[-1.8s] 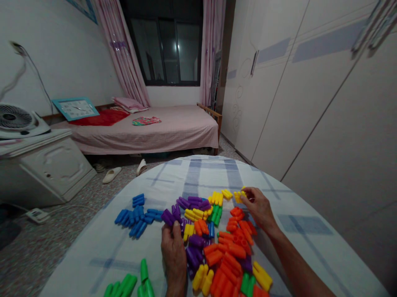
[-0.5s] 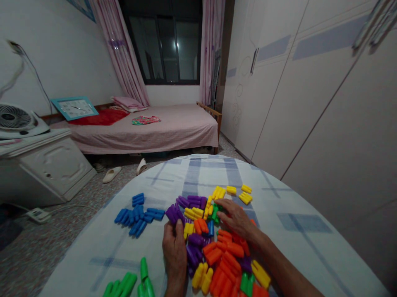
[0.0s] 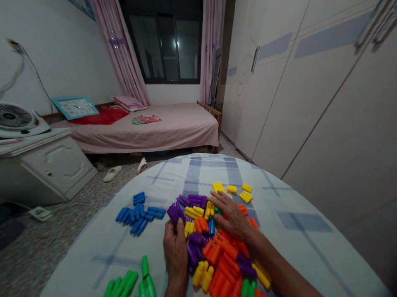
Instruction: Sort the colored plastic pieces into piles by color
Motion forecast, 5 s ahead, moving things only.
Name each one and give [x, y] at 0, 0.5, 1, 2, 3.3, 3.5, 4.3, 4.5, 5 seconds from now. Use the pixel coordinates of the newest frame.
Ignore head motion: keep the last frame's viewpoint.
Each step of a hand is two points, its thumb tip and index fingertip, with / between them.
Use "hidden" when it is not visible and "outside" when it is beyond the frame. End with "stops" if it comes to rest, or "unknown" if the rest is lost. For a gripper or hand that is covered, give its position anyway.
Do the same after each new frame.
yellow plastic piece: [209, 209] [209, 208] [209, 208] [234, 197] [239, 197] stops
green plastic pieces: [216, 213] [216, 213] [216, 213] [216, 213] [216, 210] [216, 210] [207, 220] [200, 214] [138, 243]
purple plastic piece: [176, 213] [176, 213] [176, 213] [176, 213] [183, 222] [184, 226] [184, 228] [184, 229] [184, 234]
left hand: [181, 218]/[182, 219] [181, 218]/[182, 218] [182, 218]/[182, 218] [181, 218]/[182, 218] [187, 222]/[187, 215] [189, 227]/[188, 214] [201, 225]/[199, 215] [192, 220]/[189, 214] [158, 224]/[160, 214]
right hand: [218, 215]/[209, 200] [220, 211]/[214, 209] [219, 211]/[211, 206] [231, 200]/[227, 194] [220, 214]/[216, 207] [220, 214]/[216, 207] [210, 225]/[204, 215] [214, 217]/[209, 209] [216, 214]/[210, 211]

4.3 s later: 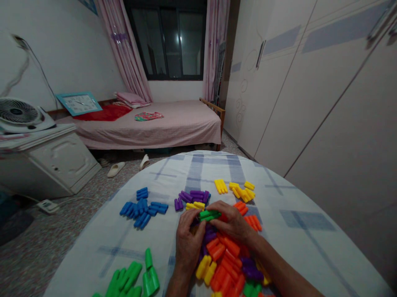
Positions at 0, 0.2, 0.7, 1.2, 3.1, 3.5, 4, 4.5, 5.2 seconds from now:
green plastic pieces: [209, 215] [202, 210] [142, 236] [139, 239] stops
purple plastic piece: hidden hidden hidden hidden [196, 193] [196, 193] [196, 191] [194, 182] [195, 175]
left hand: [203, 220]/[202, 211] [194, 216]/[192, 209] [161, 219]/[163, 209] [168, 214]/[172, 207] [183, 213]/[185, 208] [181, 218]/[179, 207] [182, 218]/[182, 208] stops
right hand: [212, 220]/[207, 211] [216, 213]/[211, 205] [218, 210]/[212, 207] [218, 210]/[212, 207] [167, 218]/[162, 210] [209, 200]/[203, 192] [206, 198]/[196, 189] [198, 178]/[196, 179] [204, 195]/[197, 190]

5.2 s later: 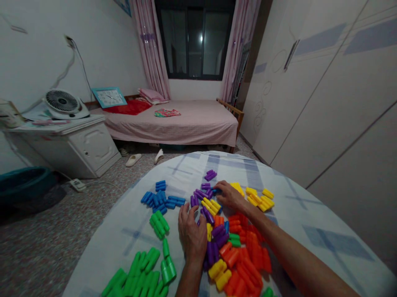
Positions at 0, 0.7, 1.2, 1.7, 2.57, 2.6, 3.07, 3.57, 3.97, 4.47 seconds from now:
purple plastic piece: [206, 186] [206, 186] [206, 186] [206, 186] [206, 186] [206, 186] [209, 187] [214, 188] [216, 172] [213, 180]
yellow two-tube piece: hidden [293, 255] [307, 253] [323, 251] stops
left hand: [199, 214]/[198, 207] [201, 214]/[201, 208] [199, 216]/[202, 210] [178, 216]/[173, 208] [191, 216]/[193, 208] [194, 213]/[196, 205] [213, 196]/[210, 185] [213, 192]/[213, 187] [212, 176]/[209, 167] [197, 206]/[205, 192]
right hand: [219, 196]/[212, 189] [264, 205]/[259, 200] [274, 209]/[268, 206] [292, 213]/[287, 208] [282, 207]/[276, 204] [282, 208]/[276, 204] [282, 208]/[275, 204] [280, 207]/[274, 204] stops

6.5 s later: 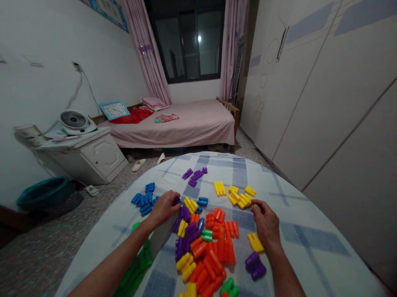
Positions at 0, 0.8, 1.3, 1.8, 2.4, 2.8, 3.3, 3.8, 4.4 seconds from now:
purple plastic piece: [176, 200] [189, 185] stops
long yellow plastic piece: [190, 205] [191, 207] [204, 199] [230, 198] stops
blue plastic piece: [198, 210] [198, 210] hidden hidden [196, 192] [157, 187] [158, 194] stops
blue plastic piece: [202, 201] [202, 201] [202, 201] [202, 201] [202, 201] [202, 201] [202, 201] [194, 199] [163, 199]
left hand: [179, 204]/[180, 200] [187, 209]/[193, 204] [207, 200]/[202, 201] [211, 193]/[212, 187] [199, 194]/[200, 191] [159, 186]/[159, 184] [199, 202]/[199, 198] [197, 202]/[197, 196] [168, 198]/[167, 193]

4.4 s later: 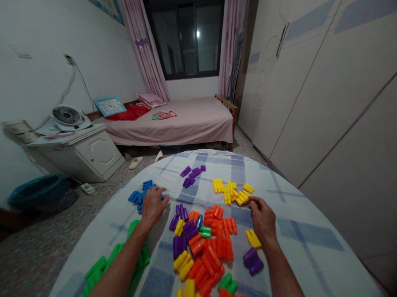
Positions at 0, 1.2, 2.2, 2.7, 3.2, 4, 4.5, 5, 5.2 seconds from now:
purple plastic piece: [174, 223] [174, 223] [176, 202] [184, 207] [189, 196] [189, 191] stops
blue plastic piece: [161, 196] [153, 200] stops
purple plastic piece: [182, 212] [188, 190] [188, 191] [188, 191] hidden hidden hidden hidden hidden
purple plastic piece: [189, 227] [189, 227] [189, 227] [189, 227] [189, 227] [191, 228] [189, 212] [199, 184] [207, 185]
left hand: [166, 195]/[165, 191] [186, 194]/[184, 187] [182, 204]/[180, 198] [191, 214]/[192, 203] [188, 207]/[189, 196] [188, 235]/[192, 222] [190, 218]/[191, 209] [202, 192]/[200, 182] [249, 255]/[250, 245]

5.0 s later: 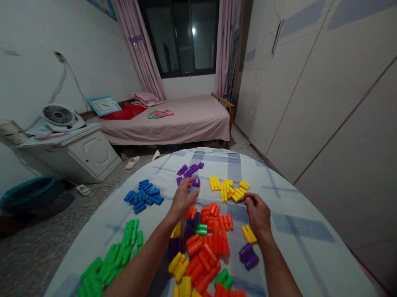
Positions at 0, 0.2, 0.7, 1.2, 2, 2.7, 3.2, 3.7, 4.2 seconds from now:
pair of purple plastic pieces: [248, 257] [248, 257] [252, 256] [185, 184] [188, 202] [189, 186] stops
purple plastic piece: [189, 233] [189, 233] [189, 233] [189, 233] [189, 233] [189, 231] [188, 231] [187, 231] [188, 216]
left hand: [199, 190]/[197, 179] [245, 250]/[246, 240] [246, 256]/[248, 249] [184, 185]/[183, 177] [187, 203]/[187, 201] [191, 235]/[189, 223] [190, 230]/[193, 221] [188, 240]/[189, 229] [186, 207]/[183, 205]

